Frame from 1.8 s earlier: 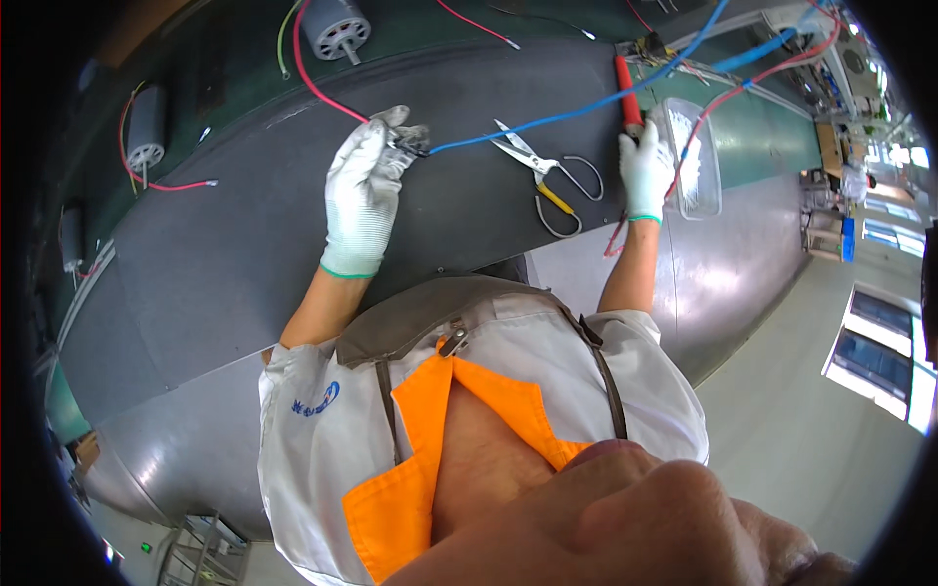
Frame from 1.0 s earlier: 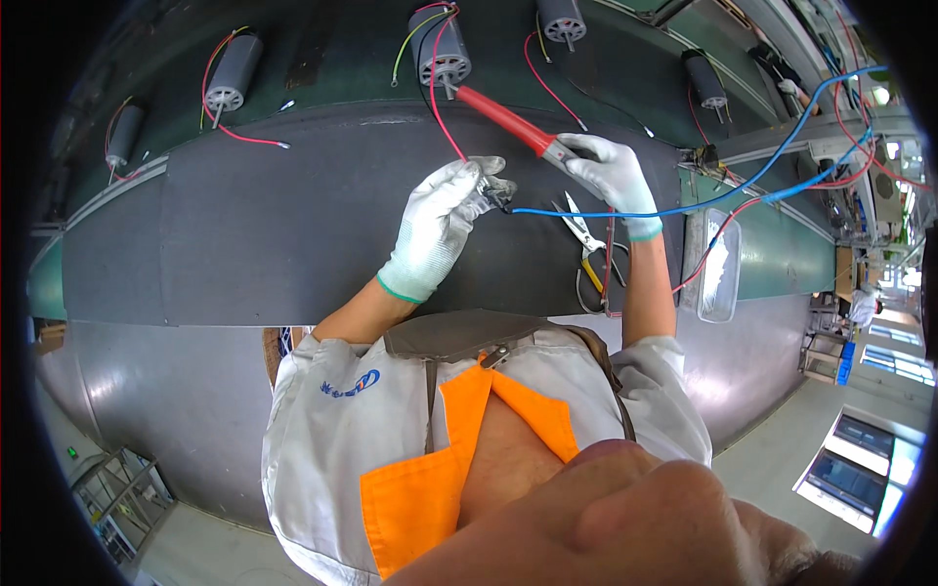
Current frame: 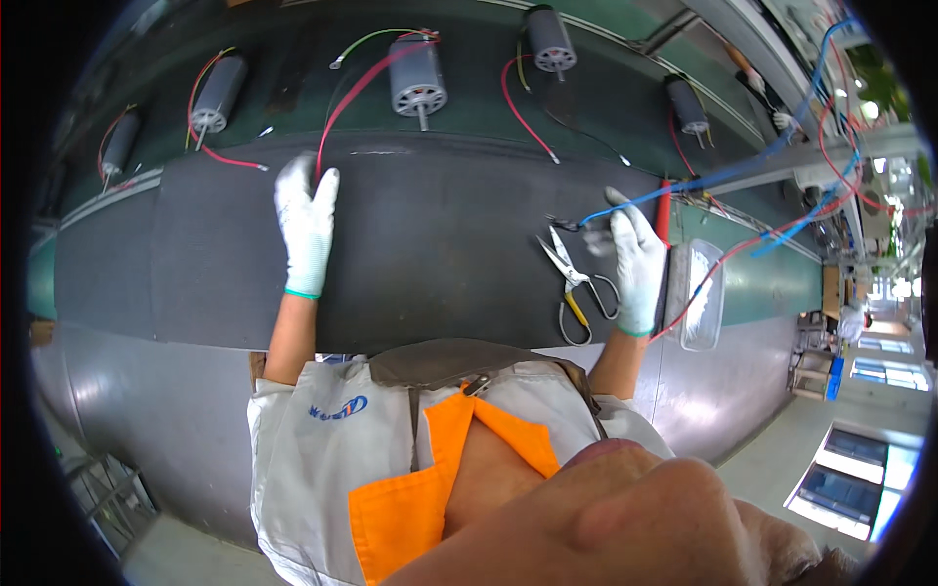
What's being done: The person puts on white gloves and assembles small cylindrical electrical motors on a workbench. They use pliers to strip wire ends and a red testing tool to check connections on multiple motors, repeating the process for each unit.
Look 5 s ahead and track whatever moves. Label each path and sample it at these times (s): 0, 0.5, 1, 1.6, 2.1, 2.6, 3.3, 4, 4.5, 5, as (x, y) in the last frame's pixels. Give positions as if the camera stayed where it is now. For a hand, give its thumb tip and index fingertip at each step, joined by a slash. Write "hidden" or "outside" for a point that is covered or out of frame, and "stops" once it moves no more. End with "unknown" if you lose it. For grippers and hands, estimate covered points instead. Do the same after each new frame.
grey cylindrical motor with wires: (416, 78) (420, 48) (387, 57) stops
grey cylindrical motor with wires: (550, 40) (558, 41) (450, 132) (423, 237) (404, 219) (419, 273) (431, 275) (424, 289) (442, 292) (454, 297)
white cable tie: hidden hidden hidden hidden hidden hidden (492, 302) (425, 207) (474, 215) (486, 226)
left hand: (339, 172)/(330, 163) (436, 107)/(454, 76) (436, 97)/(427, 69) (375, 198)/(372, 186) (387, 173)/(368, 206) (420, 207)/(403, 235) (427, 238)/(390, 236) (429, 210)/(426, 222) (459, 226)/(461, 218) (485, 231)/(491, 216)
right hand: (614, 226)/(603, 207) (567, 67)/(563, 63) (443, 190)/(427, 150) (456, 176)/(452, 170) (448, 321)/(422, 291) (703, 292)/(708, 274) (562, 272)/(543, 258) (446, 252)/(438, 232) (494, 218)/(493, 185) (500, 227)/(489, 206)

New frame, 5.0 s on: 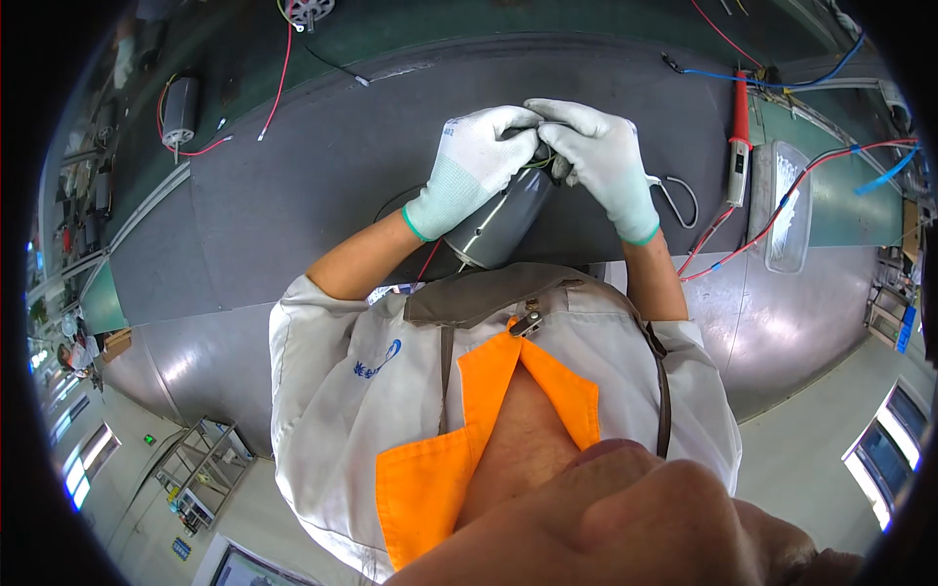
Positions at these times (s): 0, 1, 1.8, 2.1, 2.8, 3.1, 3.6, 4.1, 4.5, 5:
blue test lead with clip: (769, 85) (769, 85) (769, 85) (769, 85) (769, 85) (769, 85) (769, 85) (713, 121) (626, 256) (637, 245)
yellow-handled scissors: (660, 188) (660, 188) (645, 217) (658, 217) (638, 181) (653, 189) stops
grey cylindrical motor with wires: (503, 214) (513, 219) (517, 216) (515, 212) (515, 212) (511, 213) outside stops
white cable tie: (531, 129) (563, 143) (625, 115) (583, 109) (452, 257) hidden hidden hidden hidden hidden
left hand: (530, 135)/(536, 118) (538, 169)/(534, 163) (594, 152)/(594, 142) (612, 93)/(601, 103) (426, 255)/(442, 228) (500, 223)/(498, 146) (441, 16)/(447, 10) (471, 113)/(507, 122) (490, 79)/(515, 89) (495, 90)/(523, 108)
right hand: (546, 129)/(531, 107) (599, 126)/(572, 129) (656, 263)/(665, 224) (643, 254)/(655, 206) (636, 207)/(656, 168) (562, 202)/(546, 216) (659, 77)/(645, 59) (584, 133)/(574, 133) (557, 169)/(540, 120) (534, 146)/(535, 91)

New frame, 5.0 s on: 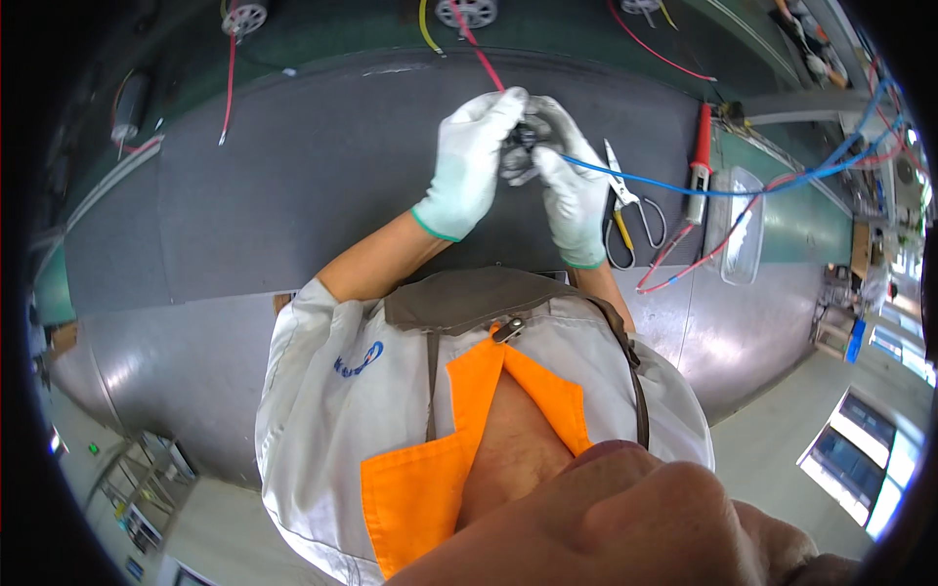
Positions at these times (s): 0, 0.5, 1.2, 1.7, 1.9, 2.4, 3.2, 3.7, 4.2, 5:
red test probe: (701, 166) (686, 145) (584, 101) (699, 165) stops
blue test lead with clip: (689, 190) (657, 165) (680, 153) (680, 149) (741, 124) stops
grey cylindrical motor with wires: (639, 4) (639, 4) (639, 4) (639, 4) (639, 4) outside (498, 142) (481, 168) (478, 165) (490, 210)
left hand: (509, 94)/(530, 114) (474, 88)/(496, 93) (473, 101)/(494, 106) (441, 92)/(448, 91) (291, 108)/(257, 101) (521, 101)/(529, 73) (487, 117)/(496, 76) (435, 130)/(431, 96) (434, 90)/(433, 140) (441, 158)/(456, 144)
right hand: (538, 147)/(540, 101) (685, 164)/(695, 156) (610, 124)/(614, 110) (591, 156)/(562, 136) (634, 139)/(638, 130) (618, 9)/outside (573, 176)/(568, 140) (545, 107)/(541, 74) (372, 258)/(374, 244) (744, 198)/(748, 196)

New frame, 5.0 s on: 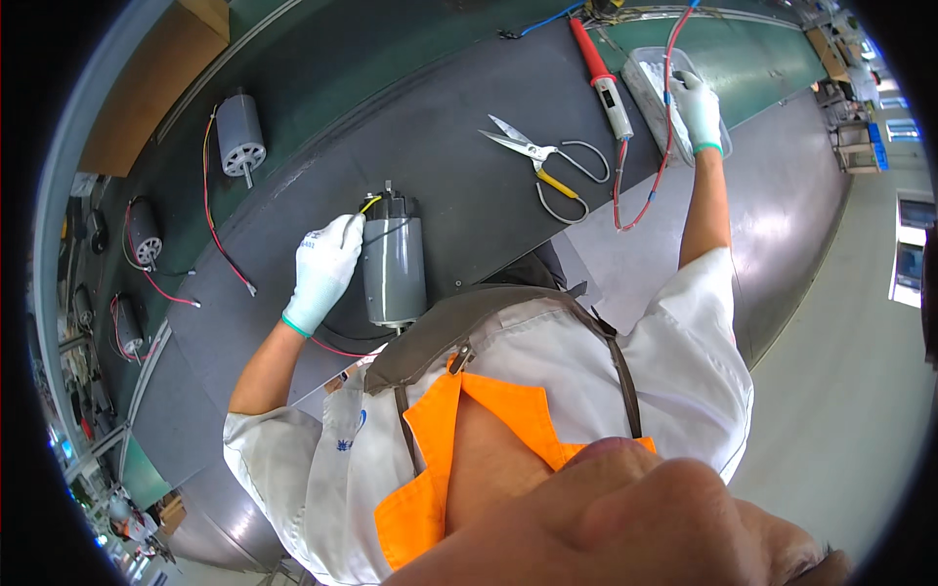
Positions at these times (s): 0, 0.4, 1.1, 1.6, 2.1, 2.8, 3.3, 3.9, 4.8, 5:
yellow-handled scissors: (539, 157) (539, 157) (539, 157) (539, 157) (539, 157) (539, 157) (539, 157) (539, 157) (566, 177) (572, 182)
grey cylindrical motor with wires: (393, 264) (390, 268) (395, 262) (383, 285) (388, 277) (401, 271) (413, 271) (422, 274) (428, 258) (427, 255)
white cable tie: hidden hidden hidden (370, 244) (359, 198) (397, 193) (420, 193) (431, 190) (446, 129) (439, 137)
left hand: (352, 237)/(356, 217) (364, 222)/(360, 242) (363, 222)/(352, 256) (358, 223)/(359, 270) (362, 211)/(365, 213) (390, 199)/(392, 192) (407, 206)/(401, 187) (427, 219)/(420, 219) (445, 170)/(447, 168) (448, 135)/(455, 143)
right hand: (673, 80)/(677, 74) (660, 75)/(661, 70) (631, 76)/(620, 62) (403, 246)/(389, 237) (394, 217)/(382, 209) (403, 188)/(388, 168) (442, 171)/(434, 167) (438, 158)/(424, 176) (588, 224)/(577, 181) (585, 220)/(582, 175)

